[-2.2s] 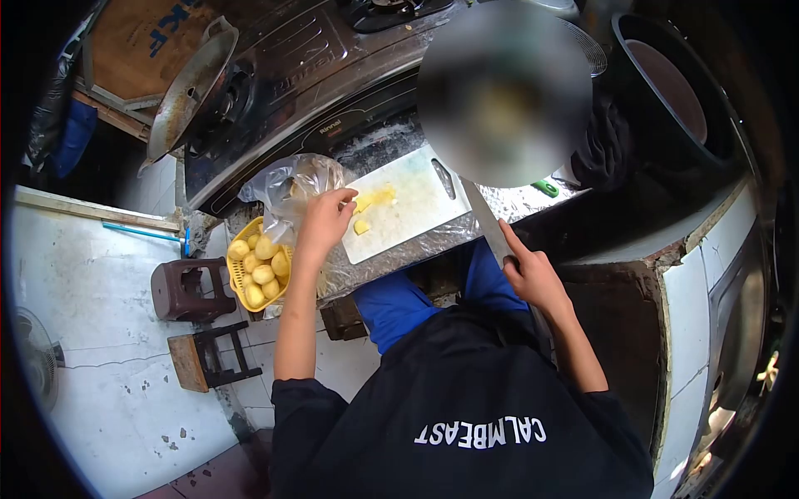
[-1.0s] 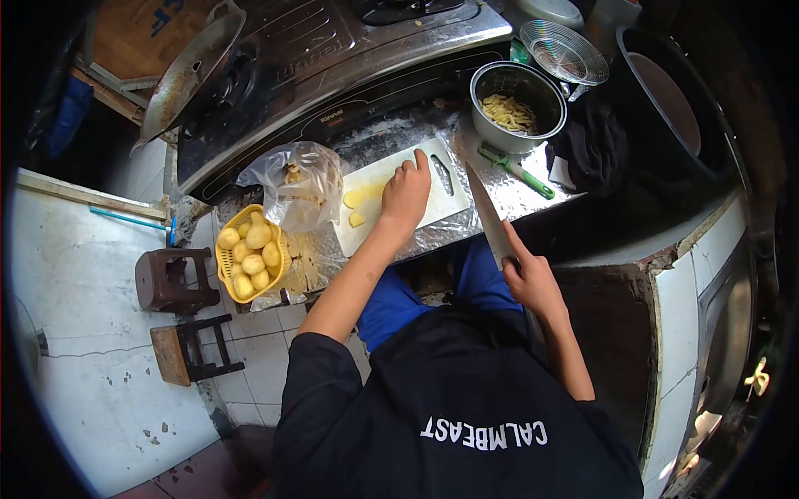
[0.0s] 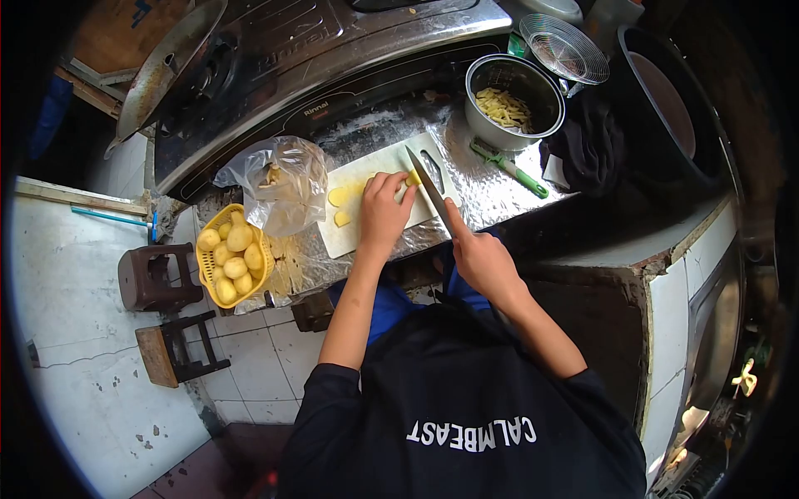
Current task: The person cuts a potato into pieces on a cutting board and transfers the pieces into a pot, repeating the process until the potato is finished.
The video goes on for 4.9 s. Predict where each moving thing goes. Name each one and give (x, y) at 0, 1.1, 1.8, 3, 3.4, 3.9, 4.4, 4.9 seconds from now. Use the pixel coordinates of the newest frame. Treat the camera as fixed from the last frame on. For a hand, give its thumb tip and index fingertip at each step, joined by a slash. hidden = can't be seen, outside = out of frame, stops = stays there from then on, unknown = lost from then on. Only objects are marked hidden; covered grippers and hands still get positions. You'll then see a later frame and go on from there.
large kitchen knife: (433, 195) (419, 184) (414, 182) (492, 150) (545, 135) (558, 145) (584, 168) (464, 203)
potato slice: (411, 180) (402, 183) (401, 183) (483, 131) (531, 107) (509, 83) hidden hidden
left hand: (412, 188)/(404, 176) (405, 184)/(400, 173) (402, 184)/(400, 178) (410, 172)/(405, 167) (516, 75)/(535, 65) (503, 103)/(537, 99) (478, 66)/(487, 55) (331, 211)/(329, 189)
right hand: (458, 247)/(452, 199) (454, 236)/(440, 186) (450, 237)/(435, 185) (512, 216)/(505, 174) (549, 189)/(545, 149) (565, 195)/(559, 156) (590, 235)/(600, 187) (497, 259)/(488, 210)

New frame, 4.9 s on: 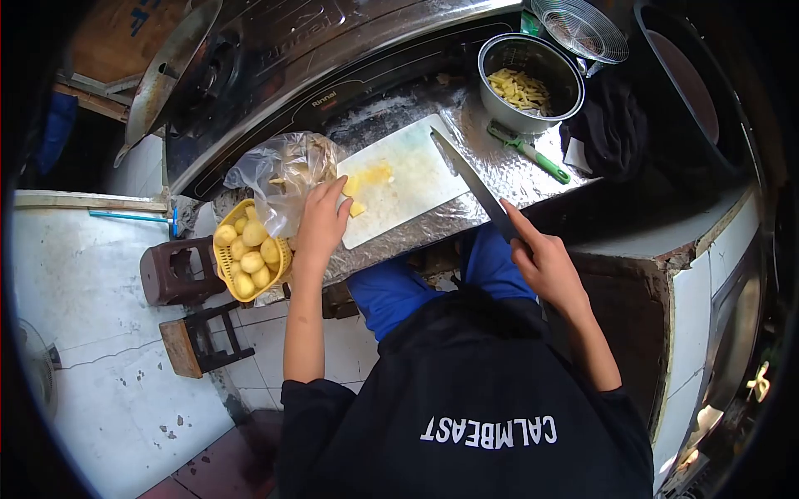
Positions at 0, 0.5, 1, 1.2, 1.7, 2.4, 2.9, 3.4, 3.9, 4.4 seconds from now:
large kitchen knife: (481, 191) (491, 193) (487, 193) (484, 195) (426, 179) (412, 173) (411, 171) (414, 168) (409, 170) (407, 162)
potato slice: (351, 186) (352, 184) (378, 163) (403, 160) (398, 164) (398, 164) (398, 163) (400, 161) (394, 167) (394, 160)
left hand: (345, 202)/(342, 180) (352, 191)/(351, 173) (382, 164)/(377, 156) (403, 153)/(397, 150) (404, 172)/(396, 156) (398, 171)/(393, 159) stops
right hand: (516, 250)/(506, 198) (526, 255)/(517, 204) (522, 253)/(514, 203) (512, 255)/(506, 199) (451, 233)/(448, 180) (438, 226)/(433, 172) (439, 227)/(432, 174) (444, 234)/(435, 176) (439, 233)/(430, 176) (438, 217)/(426, 163)

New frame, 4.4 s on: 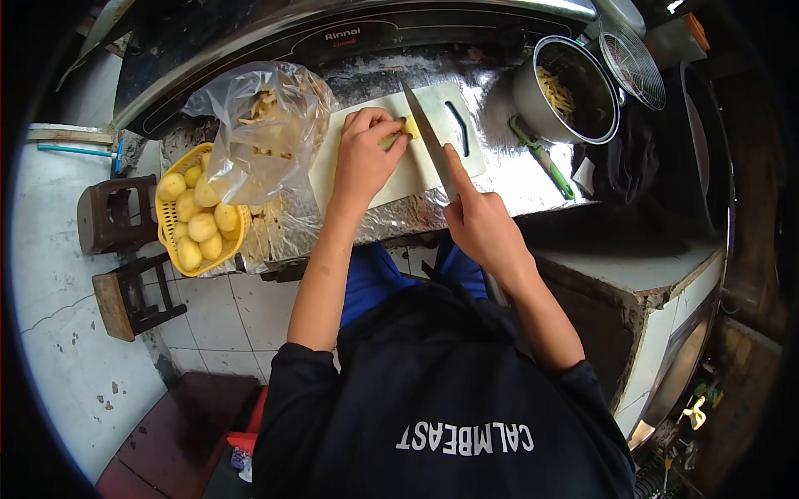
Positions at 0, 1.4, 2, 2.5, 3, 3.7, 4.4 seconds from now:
large kitchen knife: (429, 138) (410, 142) (540, 180) (543, 188) (544, 197) (539, 200) (556, 206)
potato slice: (406, 130) (412, 129) (410, 129) (408, 130) (428, 118) (462, 101) (592, 73)
left hand: (404, 137)/(400, 124) (396, 137)/(391, 130) (405, 143)/(407, 127) (405, 142)/(405, 131) (397, 147)/(407, 137) (464, 108)/(469, 97) (593, 72)/(594, 64)
right hand: (450, 210)/(453, 146) (436, 211)/(432, 152) (543, 241)/(553, 188) (545, 249)/(553, 194) (545, 254)/(553, 201) (541, 253)/(547, 202) (551, 262)/(564, 212)

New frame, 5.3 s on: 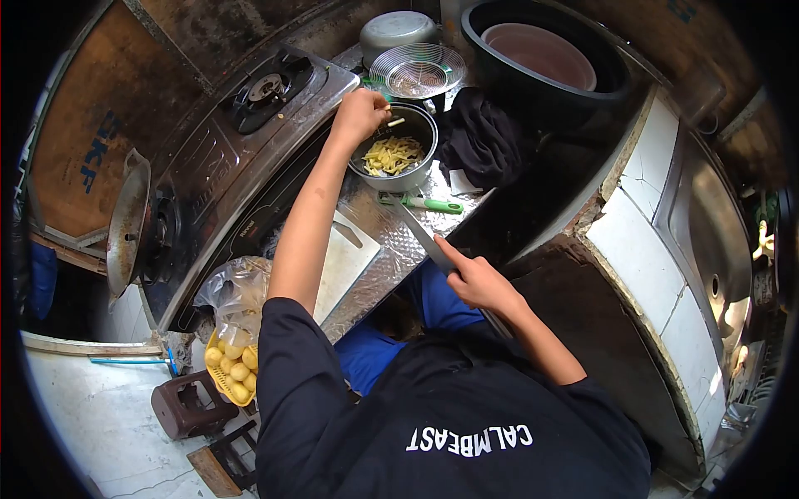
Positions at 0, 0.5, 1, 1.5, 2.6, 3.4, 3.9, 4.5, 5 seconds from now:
large kitchen knife: (424, 238) (422, 244) (387, 260) (378, 272) (333, 261) (317, 258) stops
small potato end piece: (300, 306) (300, 306) (300, 306) (300, 309) (316, 256) stops
left hand: (388, 116)/(386, 106) (374, 121)/(374, 104) (291, 306)/(290, 290) (297, 315)/(295, 304) (317, 264)/(309, 257) stops
right hand: (454, 276)/(438, 235) (450, 277)/(435, 240) (417, 290)/(401, 255) (412, 300)/(393, 266) (375, 291)/(346, 256) (359, 287)/(329, 255) stops

